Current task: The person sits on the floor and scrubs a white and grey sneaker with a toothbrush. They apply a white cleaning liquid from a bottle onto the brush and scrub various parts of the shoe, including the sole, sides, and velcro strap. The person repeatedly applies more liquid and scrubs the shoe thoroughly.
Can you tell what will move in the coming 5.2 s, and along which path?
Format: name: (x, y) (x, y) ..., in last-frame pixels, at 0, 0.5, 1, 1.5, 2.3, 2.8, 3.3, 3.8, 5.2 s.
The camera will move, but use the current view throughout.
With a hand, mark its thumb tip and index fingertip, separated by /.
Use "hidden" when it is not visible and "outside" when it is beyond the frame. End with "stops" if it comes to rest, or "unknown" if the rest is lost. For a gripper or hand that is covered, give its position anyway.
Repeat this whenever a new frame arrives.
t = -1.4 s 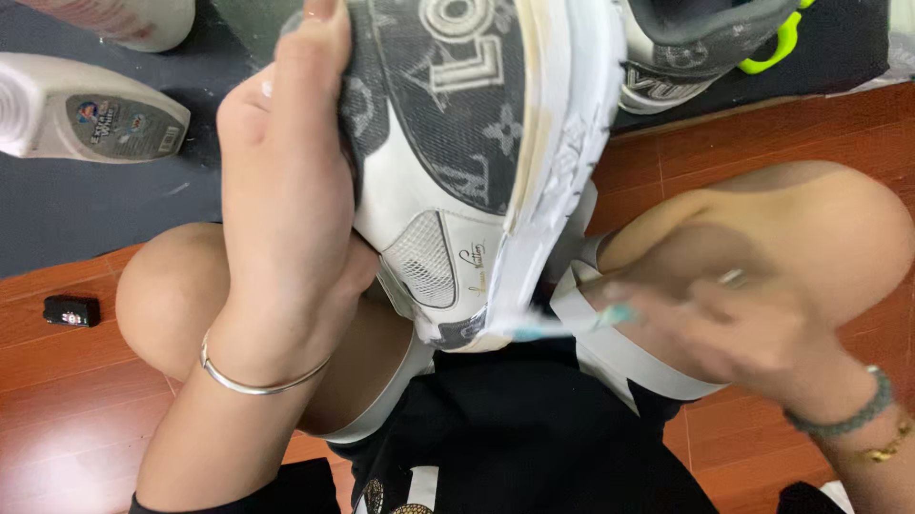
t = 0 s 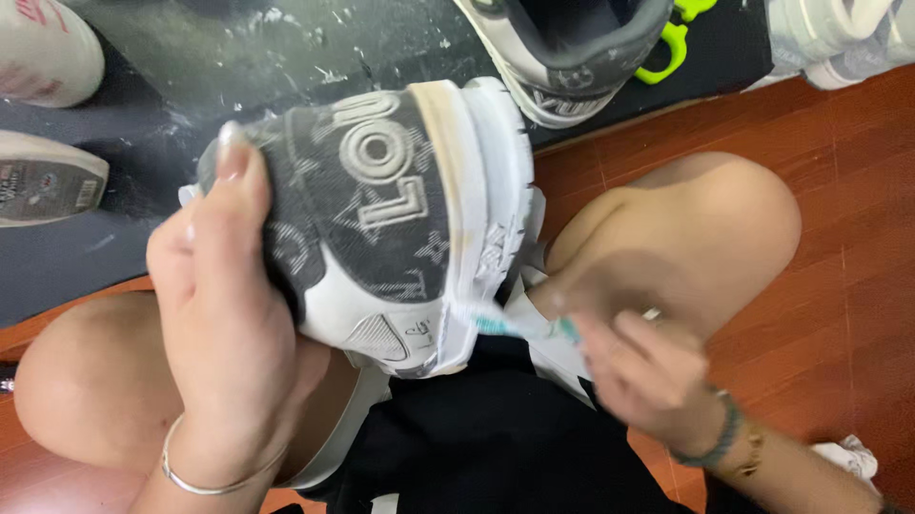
white and grey sneaker: (386, 221) (336, 243) (358, 290) (449, 320) (419, 313) (433, 351) (409, 392) (406, 399) (414, 381)
white and teal toothbrush: (529, 326) (529, 310) (535, 280) (594, 324) (551, 331) (546, 426) (536, 408) (515, 460) (544, 495)
left hand: (244, 189)/(300, 218) (334, 286)/(184, 285) (364, 356)/(256, 351) (438, 429)/(438, 381) (404, 309)/(402, 303) (424, 359)/(418, 353) (385, 417)/(364, 415) (365, 478)/(323, 464) (396, 507)/(369, 472)
right hand: (596, 328)/(584, 301) (556, 332)/(557, 301) (561, 323)/(567, 285) (632, 350)/(628, 314) (580, 346)/(609, 346) (583, 366)/(617, 345) (545, 367)/(574, 341) (520, 412)/(537, 377) (555, 440)/(574, 424)

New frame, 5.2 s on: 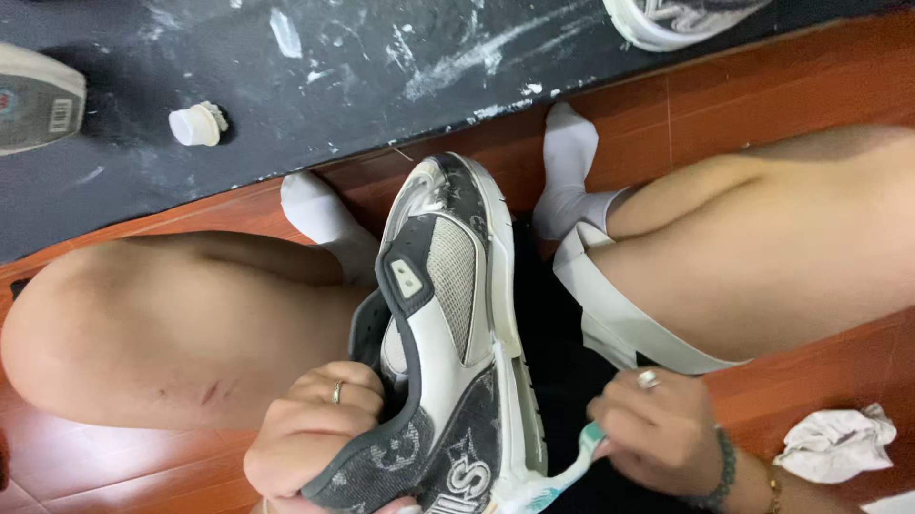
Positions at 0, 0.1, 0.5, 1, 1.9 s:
white and grey sneaker: (443, 357) (448, 351) (462, 335) (468, 321) (457, 310)
white and teal toothbrush: (569, 474) (580, 395) (566, 472) (588, 422) (636, 366)
left hand: (419, 498)/(389, 456) (431, 486)/(398, 448) (448, 415)/(430, 392) (452, 379)/(437, 371) (414, 358)/(411, 367)
right hand: (586, 419)/(609, 404) (597, 400)/(619, 385) (608, 410)/(631, 393) (618, 393)/(638, 382) (659, 360)/(665, 346)

